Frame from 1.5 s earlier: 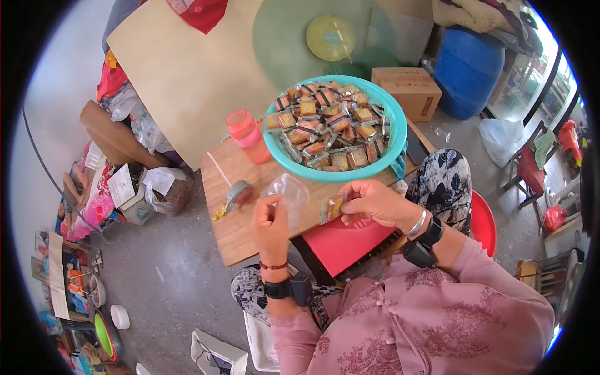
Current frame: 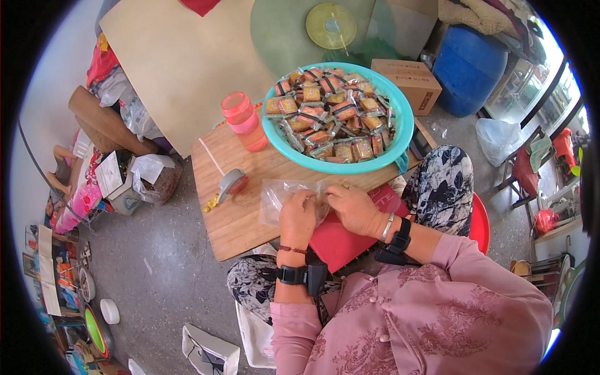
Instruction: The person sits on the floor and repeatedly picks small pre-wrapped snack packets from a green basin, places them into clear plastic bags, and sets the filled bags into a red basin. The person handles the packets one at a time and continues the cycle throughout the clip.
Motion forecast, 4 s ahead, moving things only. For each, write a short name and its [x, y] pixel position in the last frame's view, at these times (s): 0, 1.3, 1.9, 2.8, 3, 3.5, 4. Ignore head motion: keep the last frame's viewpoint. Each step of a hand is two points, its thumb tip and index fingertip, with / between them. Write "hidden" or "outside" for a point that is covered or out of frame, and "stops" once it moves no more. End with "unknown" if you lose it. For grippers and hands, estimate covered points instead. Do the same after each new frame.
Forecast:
wrapped yellow snack packet: [322, 195] hidden [316, 197] [285, 197] [285, 195] [283, 202] [282, 199]
right hand: [336, 209]/[327, 200] [325, 215]/[318, 210] [343, 188]/[336, 183] [312, 205]/[313, 200] [315, 207]/[315, 204] [313, 212]/[310, 208] [309, 214]/[305, 207]

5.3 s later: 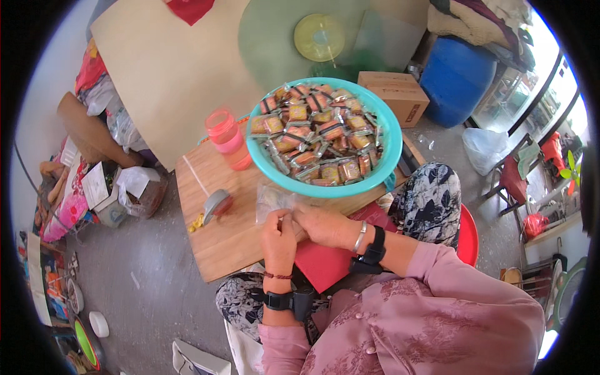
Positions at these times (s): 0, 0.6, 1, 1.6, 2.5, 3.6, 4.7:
clear plastic bag: [278, 205] [285, 207] [285, 206] [286, 208] [278, 213] [274, 218] [272, 221]
wrapped yellow snack packet: [270, 201] [273, 201] [272, 200] [273, 203] [269, 221] [266, 228] [265, 232]
wrapped yellow snack packet: [364, 165] [360, 165] [361, 166] [346, 180] hidden [279, 216] [273, 213]
left hand: [288, 215]/[289, 213] [295, 212]/[295, 208] [294, 212]/[295, 209] [295, 213]/[295, 210] [310, 211]/[309, 206] [312, 212]/[311, 210] [307, 217]/[306, 215]
right hand: [302, 225]/[297, 221] [367, 160]/[360, 158] [369, 163]/[362, 157] [360, 177]/[358, 173] [308, 215]/[308, 211] [300, 215]/[294, 216] [302, 234]/[298, 236]

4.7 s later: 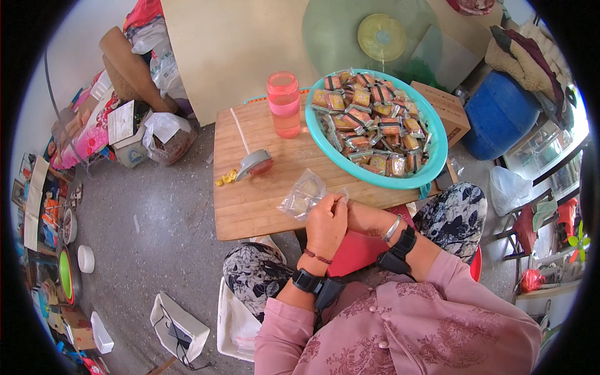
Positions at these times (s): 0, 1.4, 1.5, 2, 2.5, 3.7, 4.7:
wrapped yellow snack packet: [397, 166] [392, 166] [395, 166] [391, 176] [348, 207] hidden [326, 189]
left hand: [343, 200]/[342, 199] [327, 193]/[327, 194] [326, 194]/[325, 191] [327, 193]/[329, 190] [328, 194]/[329, 189] [350, 201]/[350, 194] [343, 202]/[346, 194]
right hand: [332, 217]/[326, 218] [394, 171]/[394, 158] [397, 166]/[399, 154] [401, 176]/[397, 176] [352, 205]/[354, 203] [341, 203]/[341, 200] [344, 206]/[339, 193]

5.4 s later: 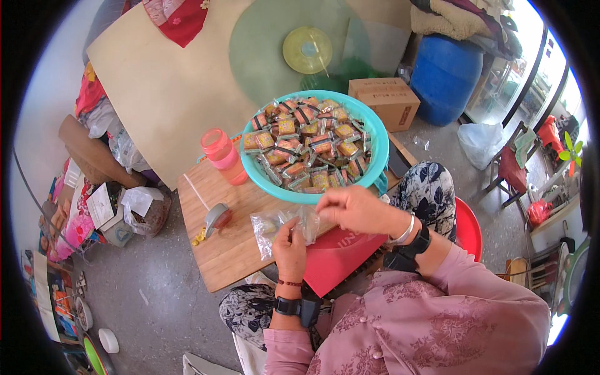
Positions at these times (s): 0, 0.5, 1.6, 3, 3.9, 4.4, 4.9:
clear plastic bag: [283, 230] [284, 230] [284, 231] [281, 232] [286, 231] [284, 239] [288, 246]
wrapped yellow snack packet: [269, 244] hidden hidden hidden hidden [279, 251] [280, 257]
wrapped yellow snack packet: [267, 226] [267, 227] [267, 228] hidden hidden [263, 241] [267, 242]
wrapped yellow snack packet: [289, 220] [288, 220] hidden hidden hidden [275, 225] [279, 227]
wrapped yellow snack packet: [321, 179] [313, 173] [314, 226] [288, 239] [291, 238] [292, 237] [295, 242]
left hand: [297, 228]/[297, 219] [295, 229]/[296, 222] [288, 227]/[291, 220] [268, 233]/[261, 223] [287, 241]/[282, 225] [283, 263]/[285, 264] [290, 261]/[292, 257]
right hand: [328, 216]/[324, 213] [312, 185]/[308, 178] [326, 224]/[331, 223] [305, 238]/[304, 244] [314, 232]/[310, 226] [315, 237]/[313, 236] [312, 235]/[313, 241]

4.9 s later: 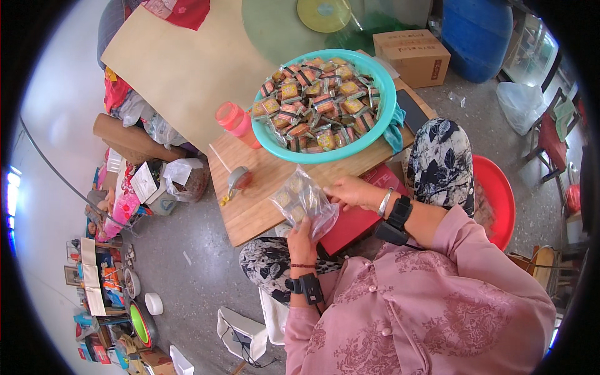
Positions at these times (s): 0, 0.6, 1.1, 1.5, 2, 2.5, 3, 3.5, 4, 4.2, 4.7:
clear plastic bag: [304, 203] [305, 205] [304, 203] [305, 202] [304, 204] [317, 200] [491, 142] [490, 229] [480, 240] [472, 240] hidden
left hand: [306, 218]/[309, 214] [314, 225]/[312, 219] [309, 226]/[308, 223] [306, 226]/[305, 217] [303, 216]/[302, 206] [316, 215]/[309, 197] [349, 194]/[350, 188] [301, 204]/[301, 201] [304, 203]/[304, 201] [303, 203]/[302, 201] [280, 224]/[282, 217]
right hand: [326, 193]/[329, 199] [331, 213]/[328, 211] [332, 211]/[329, 212] [336, 205]/[331, 208] [323, 204]/[321, 204] [322, 200]/[317, 203] [496, 161]/[491, 139] [490, 231]/[491, 225] [478, 239]/[475, 244] [477, 244]/[474, 254] [477, 239]/[479, 238]

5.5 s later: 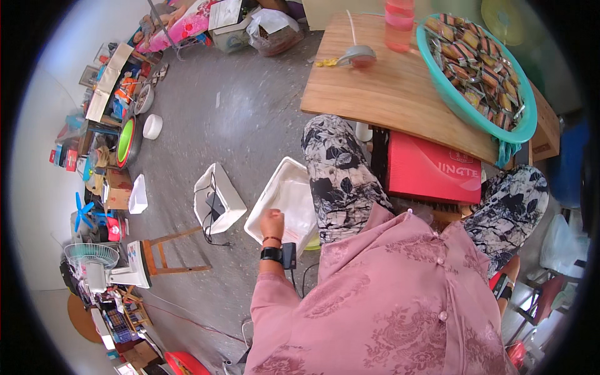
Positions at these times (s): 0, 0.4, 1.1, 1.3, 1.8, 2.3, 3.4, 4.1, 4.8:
clear plastic bag: hidden hidden [283, 213] [271, 201] [285, 164] [377, 127] [425, 125] [419, 127] [428, 136]
left hand: [280, 214]/[277, 211] [311, 211]/[298, 206] [291, 205]/[291, 207] [274, 195]/[277, 196] [296, 154]/[291, 140] [377, 113]/[381, 122] [434, 154]/[427, 138] [408, 132]/[411, 121] [410, 128]/[420, 118]
right hand: [504, 256]/[506, 251] [512, 265]/[513, 259] [525, 248]/[526, 244] [540, 233]/[540, 228] [533, 163]/[532, 157] [411, 175]/[423, 151] [438, 145]/[431, 147] [436, 143]/[436, 146] [443, 137]/[443, 135]

